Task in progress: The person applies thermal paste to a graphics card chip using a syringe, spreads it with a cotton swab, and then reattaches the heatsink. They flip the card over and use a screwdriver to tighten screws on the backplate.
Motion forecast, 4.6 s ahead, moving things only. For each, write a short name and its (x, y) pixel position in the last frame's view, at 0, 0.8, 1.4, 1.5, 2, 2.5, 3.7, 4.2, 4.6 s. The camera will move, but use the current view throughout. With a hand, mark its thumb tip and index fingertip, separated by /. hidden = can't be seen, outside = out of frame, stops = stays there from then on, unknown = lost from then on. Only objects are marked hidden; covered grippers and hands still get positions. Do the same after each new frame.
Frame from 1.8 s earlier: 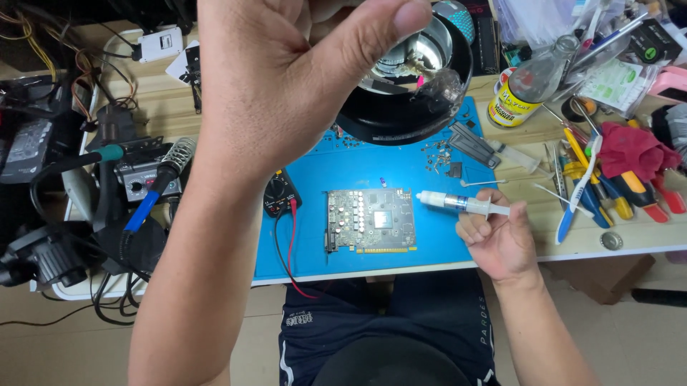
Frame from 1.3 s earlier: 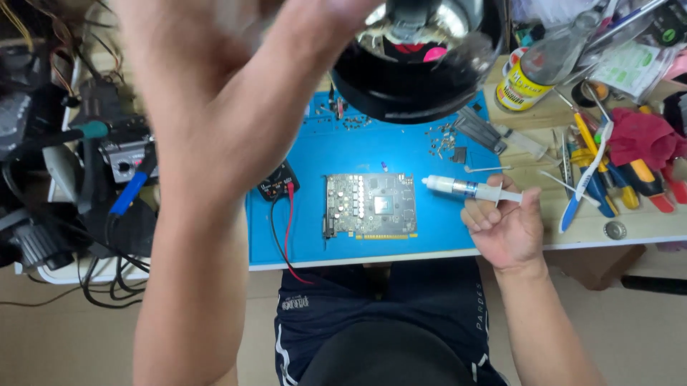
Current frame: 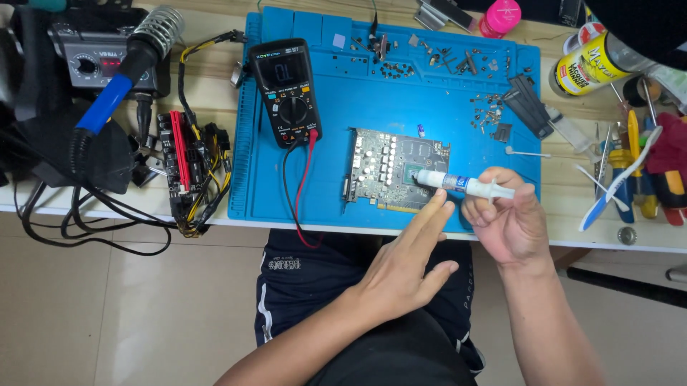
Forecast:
white thermal paste syringe with blue label: (462, 184) (450, 189) (464, 182) (464, 182) (462, 183) (459, 182) (481, 174) (513, 182) (530, 193)
left hand: (454, 266)/(450, 207) (451, 266)/(449, 207) (453, 266)/(447, 204) (452, 266)/(447, 205) (451, 265)/(445, 204) (452, 265)/(446, 205) (449, 275)/(460, 250) (405, 156)/(417, 150) (411, 128)/(413, 131)
right hand: (527, 188)/(481, 182) (513, 195)/(472, 187) (532, 187)/(486, 179) (530, 187)/(485, 180) (526, 188)/(482, 179) (520, 188)/(479, 180) (554, 169)/(512, 169) (576, 182)/(541, 180) (590, 196)/(556, 184)

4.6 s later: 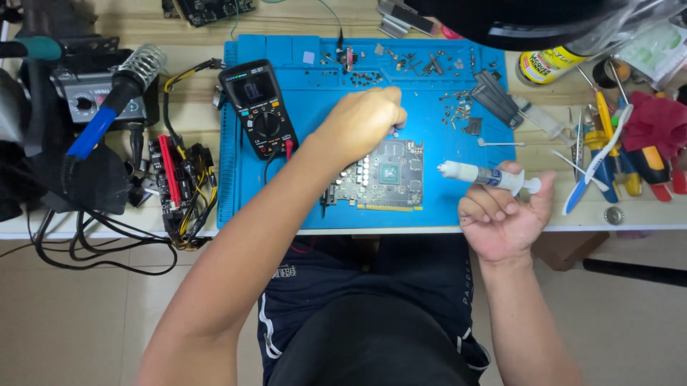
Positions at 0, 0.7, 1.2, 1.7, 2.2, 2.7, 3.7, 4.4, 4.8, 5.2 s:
white thermal paste syringe with blue label: (488, 177) (493, 174) (501, 184) (516, 197) (554, 207) (566, 110) (550, 104) stops
small blue syringe cap: (395, 130) (439, 158) (451, 167) (474, 170) (495, 173) hidden hidden hidden hidden hidden
left hand: (386, 129)/(387, 132) (432, 157)/(430, 157) (440, 167)/(440, 165) (477, 178)/(468, 171) (472, 202)/(493, 139) (362, 221)/(356, 148) (363, 221)/(340, 127) (401, 235)/(381, 162) (405, 230)/(413, 201) (372, 218)/(380, 214)
right hand: (554, 176)/(518, 167) (563, 175)/(526, 166) (570, 188)/(530, 175) (583, 209)/(547, 197) (612, 233)/(590, 210) (547, 130)/(579, 107) (418, 177)/(399, 163) (407, 239)/(394, 219) (410, 275)/(400, 272) (565, 167)/(581, 154)

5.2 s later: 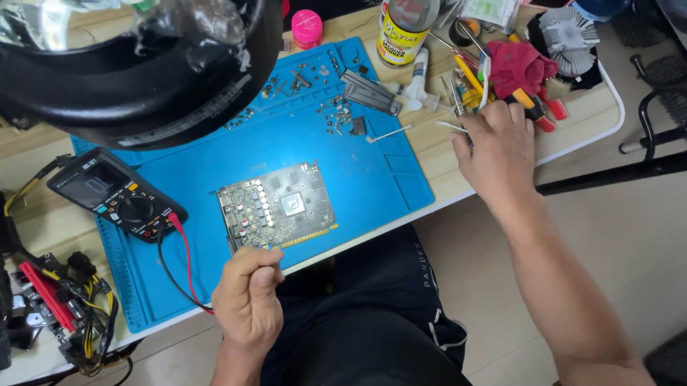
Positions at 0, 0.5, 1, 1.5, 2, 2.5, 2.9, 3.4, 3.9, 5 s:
white cotton swab: (389, 134) (395, 151) (382, 240) (355, 265) (335, 269) (325, 277) (340, 258) (331, 245) (310, 182) (310, 185)
left hand: (266, 271)/(280, 258) (326, 258)/(330, 250) (366, 246)/(368, 248) (352, 281)/(350, 274) (325, 283)/(313, 283) (321, 286)/(306, 271) (312, 274)/(307, 279) (316, 265)/(307, 258) (270, 245)/(225, 218) (277, 249)/(230, 217)
right hand: (455, 135)/(464, 118) (418, 140)/(413, 145) (392, 248)/(388, 226) (365, 259)/(357, 258) (344, 272)/(340, 265) (339, 269)/(348, 287) (336, 267)/(332, 255) (329, 246)/(330, 248) (302, 180)/(301, 182) (305, 183)/(303, 188)

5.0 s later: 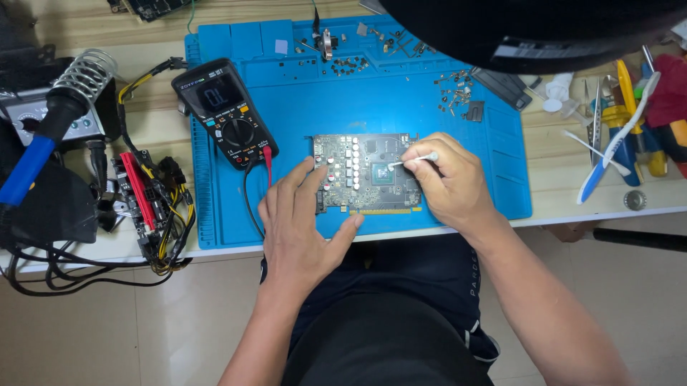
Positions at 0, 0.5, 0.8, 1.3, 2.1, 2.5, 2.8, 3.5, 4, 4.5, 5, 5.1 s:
white cotton swab: (413, 161) (411, 164) (411, 164) (409, 166) (424, 171) (421, 171) (422, 171) (422, 172) (421, 170) (427, 171) (420, 171) (419, 172)
left hand: (360, 217)/(326, 171) (358, 216)/(325, 169) (354, 210)/(320, 164) (317, 162)/(309, 152) (310, 171)/(309, 151) stops
right hand: (409, 157)/(403, 162) (406, 160)/(400, 163) (407, 160)/(401, 164) (405, 163)/(400, 165) (414, 166)/(408, 169) (413, 166)/(407, 168) (414, 166)/(408, 168) (414, 166)/(409, 171) (416, 165)/(409, 170) (419, 169)/(417, 171) (416, 167)/(413, 168) (413, 169)/(411, 169)

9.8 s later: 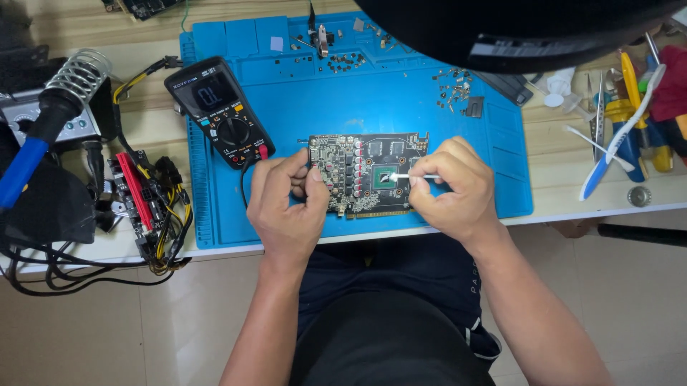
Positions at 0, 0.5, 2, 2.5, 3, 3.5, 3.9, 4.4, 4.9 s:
white cotton swab: (415, 177) (416, 175) (396, 173) (386, 190) (394, 192) (405, 183) (404, 173) (404, 173) (410, 174)
right hand: (412, 173)/(408, 178) (414, 170)/(410, 176) (399, 169)/(394, 175) (397, 189)/(396, 198) (408, 194)/(407, 204) (419, 181)/(414, 189) (419, 174)/(413, 180) (415, 176)/(416, 181) (423, 177)/(421, 181)

